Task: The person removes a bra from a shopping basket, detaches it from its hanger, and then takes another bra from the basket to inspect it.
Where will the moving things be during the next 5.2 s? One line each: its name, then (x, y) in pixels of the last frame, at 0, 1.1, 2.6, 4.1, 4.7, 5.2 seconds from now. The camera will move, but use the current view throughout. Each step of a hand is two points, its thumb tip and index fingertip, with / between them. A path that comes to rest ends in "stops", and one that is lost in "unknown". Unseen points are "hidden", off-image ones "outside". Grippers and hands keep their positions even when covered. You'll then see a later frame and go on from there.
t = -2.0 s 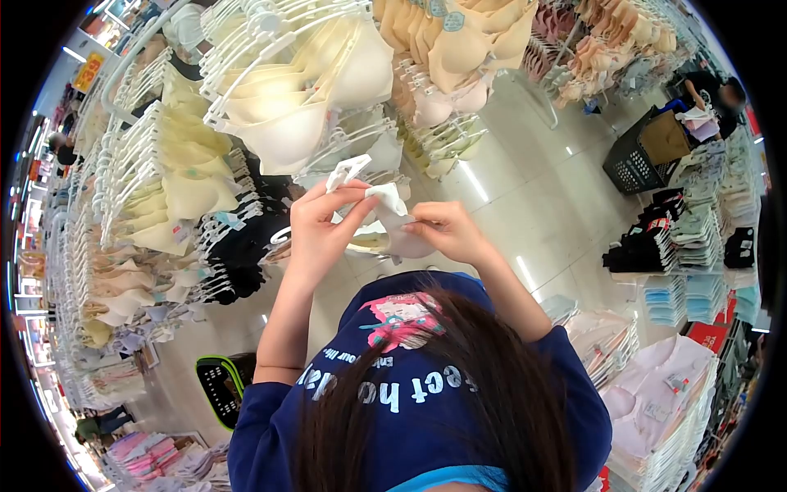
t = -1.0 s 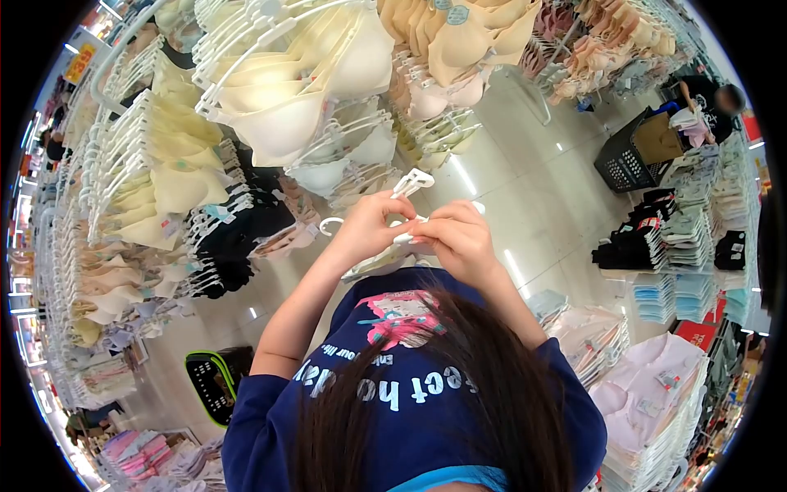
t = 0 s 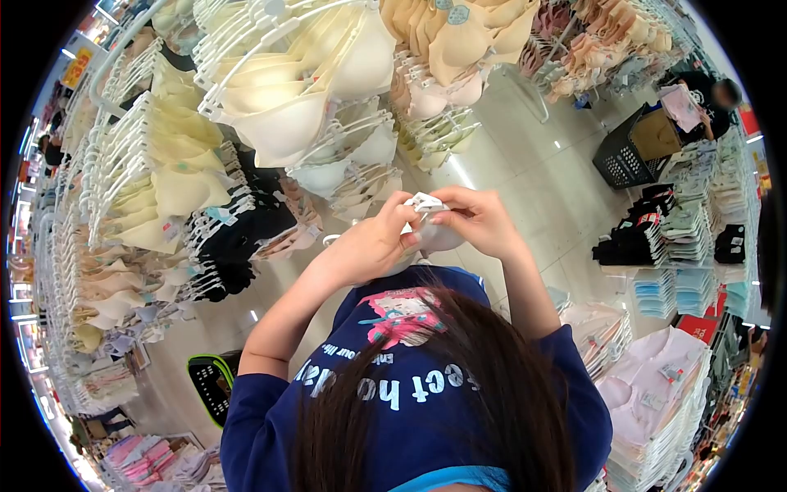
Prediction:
pale blue bra: (428, 234) (411, 232) (388, 251) (371, 185) (362, 191) (382, 208)
white plastic hanger: (381, 234) (367, 240) (323, 253) (363, 159) (349, 167) (393, 154)
left hand: (416, 239)/(414, 223) (397, 210)/(391, 197) (393, 226)/(387, 219) (369, 259)/(359, 241) (349, 245)/(324, 239) (335, 245)/(327, 222)
right hand: (435, 217)/(429, 201) (431, 211)/(424, 197) (412, 225)/(410, 220) (422, 154)/(421, 148) (407, 144)/(403, 138) (453, 165)/(450, 165)

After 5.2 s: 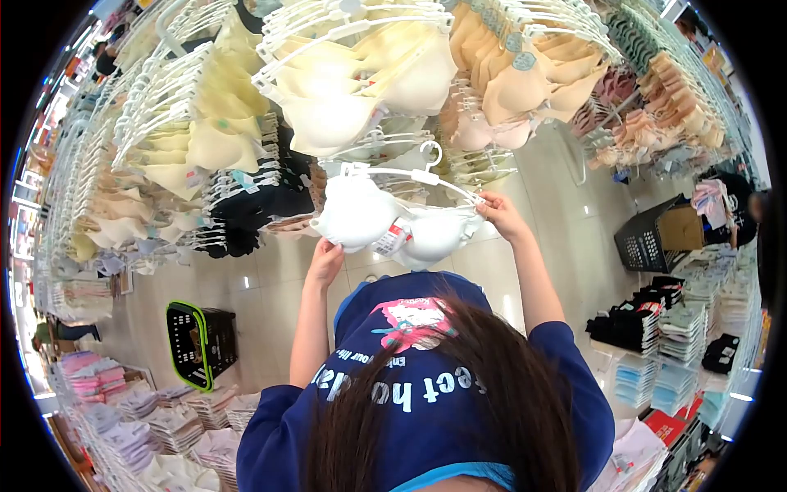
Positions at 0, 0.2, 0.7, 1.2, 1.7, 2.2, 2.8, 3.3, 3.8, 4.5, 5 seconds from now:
pale blue bra: (396, 225) (392, 228) (370, 255) (371, 261) (367, 261) (379, 262) (390, 238) (417, 245) (415, 250) (401, 251) (395, 253)
white plastic hanger: (423, 177) (421, 180) (373, 206) (389, 216) (375, 218) (323, 232) (319, 206) (330, 205) (327, 206) (314, 216) (310, 215)
left hand: (341, 245)/(342, 221) (326, 253)/(347, 230) (272, 269)/(302, 241) (294, 258)/(252, 219) (287, 252)/(285, 239) (403, 243)/(415, 214) (393, 210)/(428, 200) (416, 211)/(438, 200) (421, 235)/(429, 209) (406, 219)/(411, 209) (406, 226)/(411, 215)
right hand: (476, 205)/(473, 204) (476, 209)/(473, 209) (460, 208)/(458, 207) (475, 230)/(472, 223) (470, 239)/(467, 230) (430, 237)/(428, 229) (470, 231)/(485, 209) (436, 242)/(442, 232) (439, 238)/(445, 218) (425, 234)/(422, 223) (422, 237)/(413, 223)

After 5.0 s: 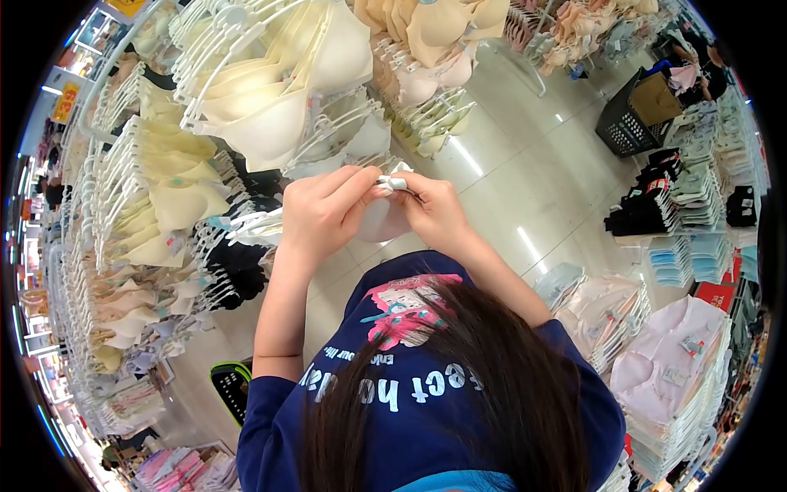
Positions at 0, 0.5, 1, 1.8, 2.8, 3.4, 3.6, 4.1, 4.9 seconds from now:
pale blue bra: (379, 219) (372, 228) (316, 215) (324, 136) (321, 187) (378, 210) (368, 190) (338, 167) (335, 163)
white plastic hanger: (278, 219) (278, 210) (329, 191) (281, 81) (273, 92) (371, 191) (362, 168) (336, 148) (331, 143)
left hand: (376, 187)/(375, 174) (376, 190)/(381, 164) (407, 185)/(417, 168) (274, 232)/(272, 223) (292, 204)/(320, 180) (359, 239)/(376, 234) (354, 272)/(363, 270) (351, 311)/(359, 312) (359, 309)/(365, 309)
right hand: (400, 193)/(384, 184) (390, 202)/(385, 171) (336, 194)/(336, 175) (260, 103)/(282, 105) (254, 107)/(270, 101) (373, 194)/(372, 186) (363, 166)/(361, 158) (331, 142)/(333, 130) (344, 129)/(335, 117)

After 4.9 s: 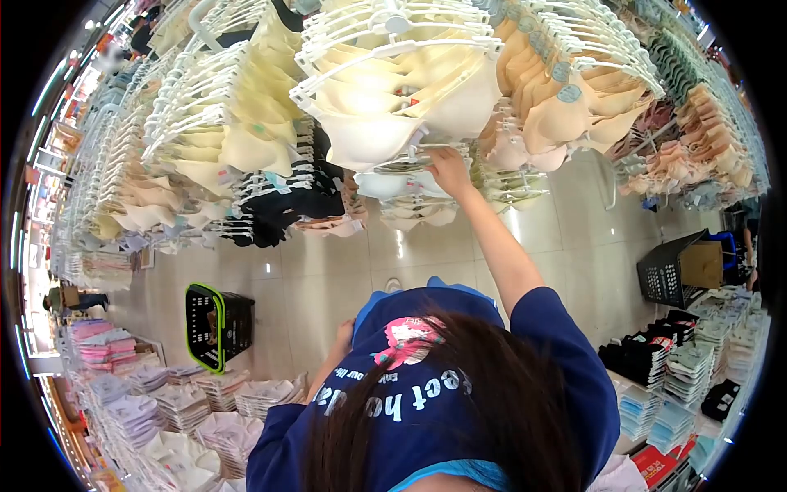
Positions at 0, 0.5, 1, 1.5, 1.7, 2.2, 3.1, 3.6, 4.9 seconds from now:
left hand: (354, 317)/(359, 319) (365, 331)/(367, 332) (356, 321)/(357, 324) (314, 356)/(320, 355) (314, 374)/(323, 374) (289, 374)/(298, 371) (214, 359)/(222, 360) (211, 347)/(216, 349) (227, 326)/(230, 325)
right hand: (429, 166)/(428, 150) (510, 352)/(512, 349) (476, 307)/(476, 308) (408, 284)/(409, 284) (369, 275)/(372, 275) (277, 271)/(280, 271) (235, 270)/(240, 271) (208, 297)/(213, 297) (232, 292)/(236, 292)

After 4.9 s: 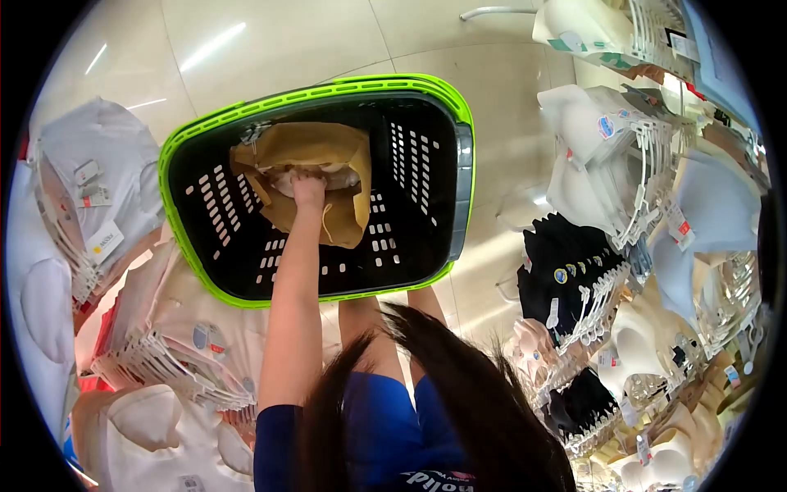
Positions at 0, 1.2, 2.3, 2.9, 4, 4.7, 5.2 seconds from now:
pale pink bra: (307, 182) hidden outside outside outside outside outside
right hand: (460, 281)/(458, 280) (593, 455)/(576, 446) outside outside outside outside outside

